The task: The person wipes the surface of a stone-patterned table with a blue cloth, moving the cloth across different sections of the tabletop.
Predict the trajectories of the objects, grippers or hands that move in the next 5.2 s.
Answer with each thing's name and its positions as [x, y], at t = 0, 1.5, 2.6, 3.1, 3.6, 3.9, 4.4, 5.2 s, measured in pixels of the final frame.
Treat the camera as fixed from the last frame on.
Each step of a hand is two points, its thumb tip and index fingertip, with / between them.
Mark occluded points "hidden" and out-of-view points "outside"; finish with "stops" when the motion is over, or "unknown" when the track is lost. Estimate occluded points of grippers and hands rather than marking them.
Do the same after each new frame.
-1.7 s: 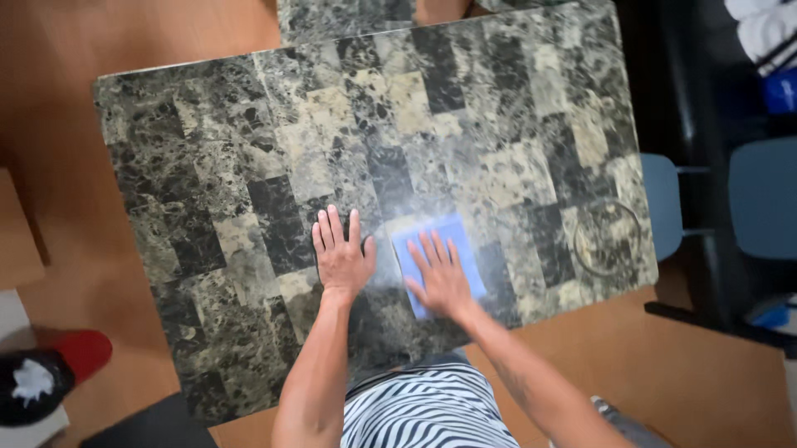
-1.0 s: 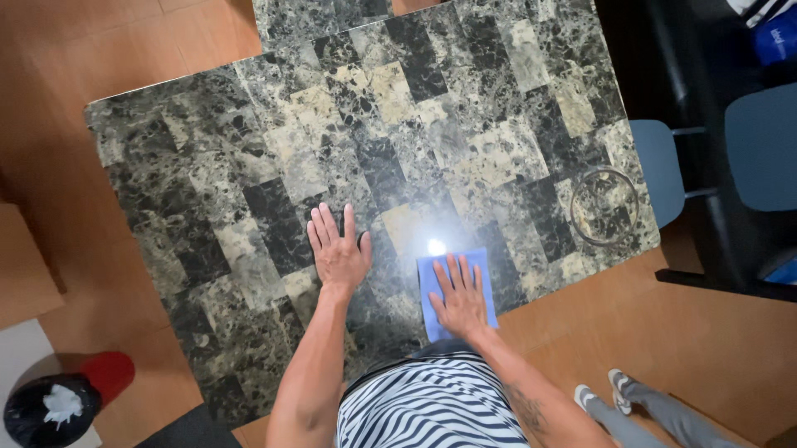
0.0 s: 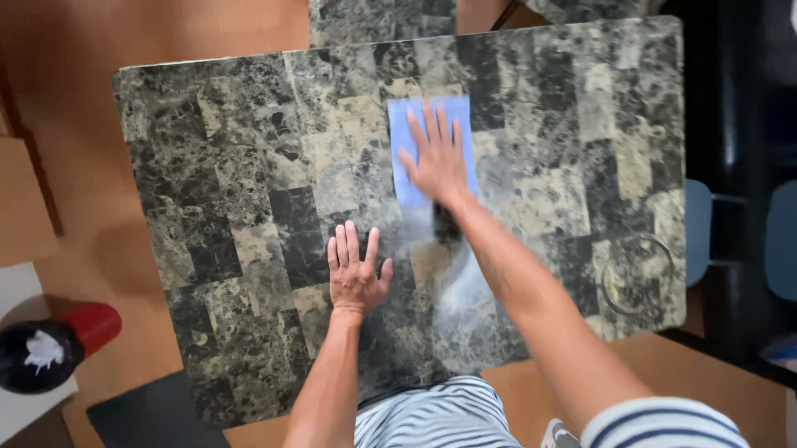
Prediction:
blue cloth: [432, 149] [403, 83] [450, 361] [424, 210] [424, 224] [424, 232] [480, 369] [399, 185]
left hand: [390, 258]/[375, 228] [374, 256]/[359, 225] [395, 321]/[389, 290] [363, 263]/[344, 233] [365, 259]/[348, 230] [364, 260]/[345, 231] [374, 306]/[361, 275] [345, 248]/[325, 218]
right hand: [395, 151]/[408, 113] [367, 82]/[379, 40] [419, 355]/[437, 325] [388, 209]/[402, 174] unknown

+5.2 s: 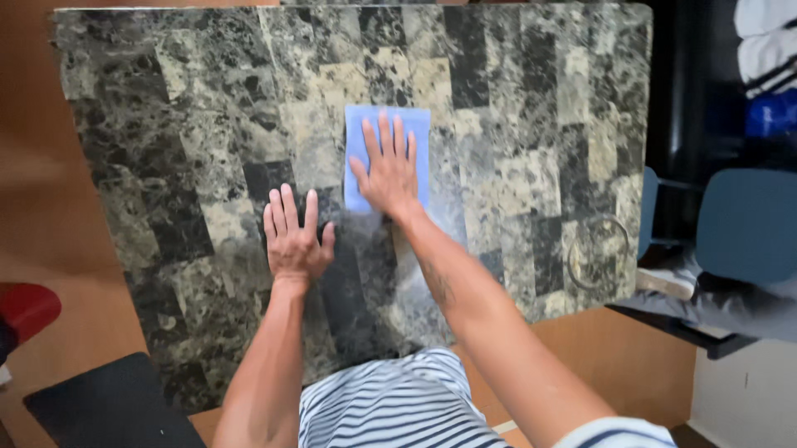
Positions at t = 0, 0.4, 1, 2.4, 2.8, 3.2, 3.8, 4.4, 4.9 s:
blue cloth: [387, 159] [368, 34] [384, 306] [369, 132] [359, 43] [377, 277] [391, 338] [335, 95] [331, 97]
left hand: [331, 223]/[311, 192] [333, 220]/[316, 189] [329, 237]/[315, 212] [396, 116]/[372, 85] [391, 20]/outside [400, 260]/[375, 240] [412, 317]/[386, 303] [369, 83]/[343, 46] [368, 87]/[339, 48]
right hand: [348, 158]/[363, 121] [329, 27]/outside [351, 317]/[359, 281] [454, 228]/[466, 196] [458, 228]/[471, 197] [454, 224]/[467, 194] [452, 226]/[473, 190] [457, 186]/[480, 155] [460, 183]/[482, 151]

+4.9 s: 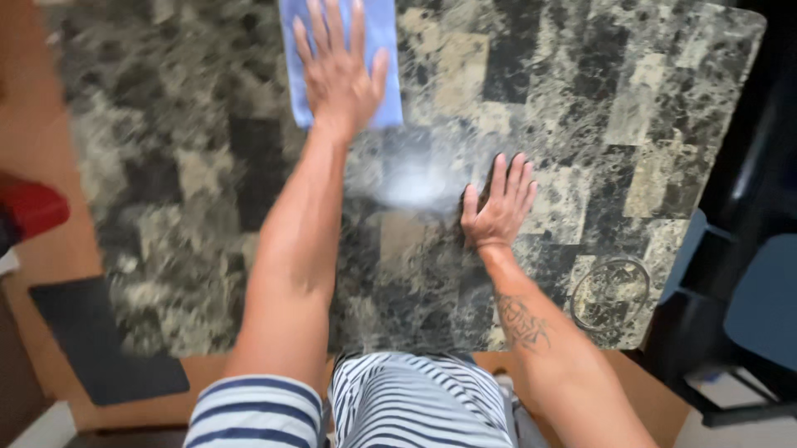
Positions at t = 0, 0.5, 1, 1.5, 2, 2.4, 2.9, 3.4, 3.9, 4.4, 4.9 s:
blue cloth: [340, 57] [335, 319] [336, 332] [326, 137] [340, 35] [328, 252] [324, 343] [314, 282] [320, 4] [307, 142] [318, 359]
left hand: [385, 55]/[359, 1] [368, 307]/[341, 285] [364, 320]/[344, 297] [364, 128]/[339, 90] [383, 20]/outside [362, 244]/[339, 214] [356, 335]/[331, 316] [348, 271]/[326, 240] outside [350, 135]/[321, 96] [346, 341]/[323, 323]
right hand: [468, 187]/[502, 156] [468, 170]/[502, 142] [427, 239]/[454, 207] [431, 205]/[460, 173] [437, 202]/[464, 171] [436, 197]/[463, 164] [430, 218]/[453, 188] [420, 200]/[444, 165] [424, 201]/[445, 167] [424, 197]/[445, 162] [421, 188]/[444, 156]

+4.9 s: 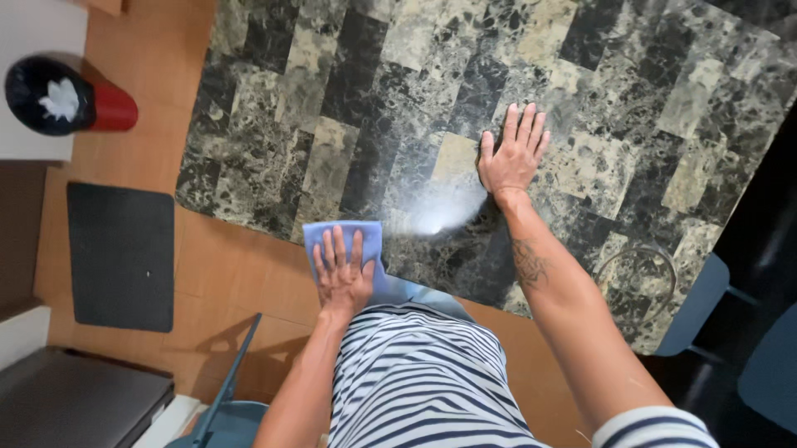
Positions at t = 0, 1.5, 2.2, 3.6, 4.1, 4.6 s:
blue cloth: [345, 261] outside [324, 241] outside [338, 196] [324, 238]
left hand: [374, 255]/[361, 226] outside [357, 252]/[340, 219] outside [374, 198]/[357, 163] [352, 242]/[342, 212]
right hand: [483, 130]/[513, 101] [467, 129]/[498, 101] [467, 126]/[500, 96] [472, 105]/[503, 81] [476, 103]/[508, 76] [418, 182]/[442, 155]

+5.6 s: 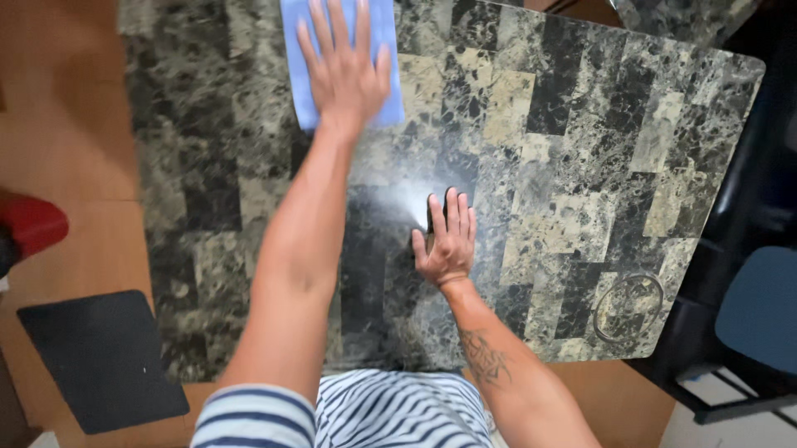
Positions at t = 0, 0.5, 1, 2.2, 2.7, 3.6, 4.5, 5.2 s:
blue cloth: [342, 60] [329, 115] [315, 375] outside [287, 293] [288, 359] hidden [287, 379]
left hand: [388, 48]/outside [374, 109]/[349, 61] [350, 360]/[326, 340] outside [328, 279]/[304, 251] [325, 352]/[312, 328] unknown
right hand: [415, 231]/[433, 198] [419, 225]/[439, 191] [417, 219]/[437, 187] [425, 231]/[444, 198] [422, 223]/[441, 190] [385, 205]/[418, 165] [408, 191]/[437, 158] [402, 176]/[434, 143]

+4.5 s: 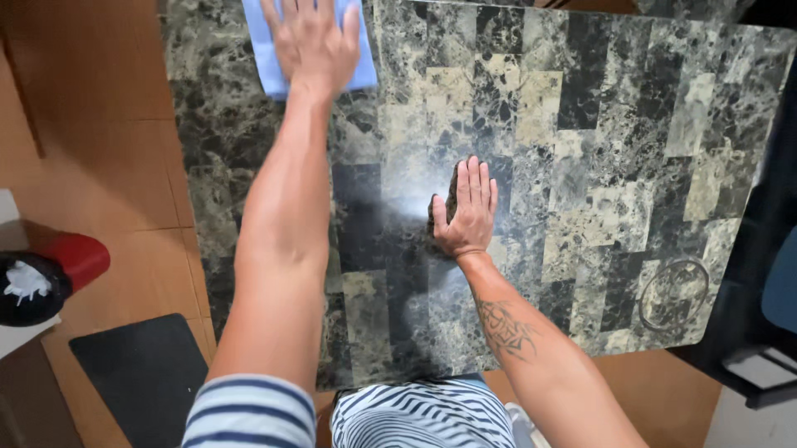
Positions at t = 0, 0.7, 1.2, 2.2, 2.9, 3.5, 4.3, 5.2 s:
blue cloth: hidden [333, 390] [310, 313] [283, 217] [271, 389] [253, 223] [221, 160] [269, 370]
right hand: [436, 197]/[462, 163] [428, 183]/[458, 148] [432, 192]/[462, 156] [437, 186]/[462, 151] [374, 280]/[387, 248] [388, 218]/[403, 184] [389, 212]/[405, 177] [391, 207]/[408, 173]

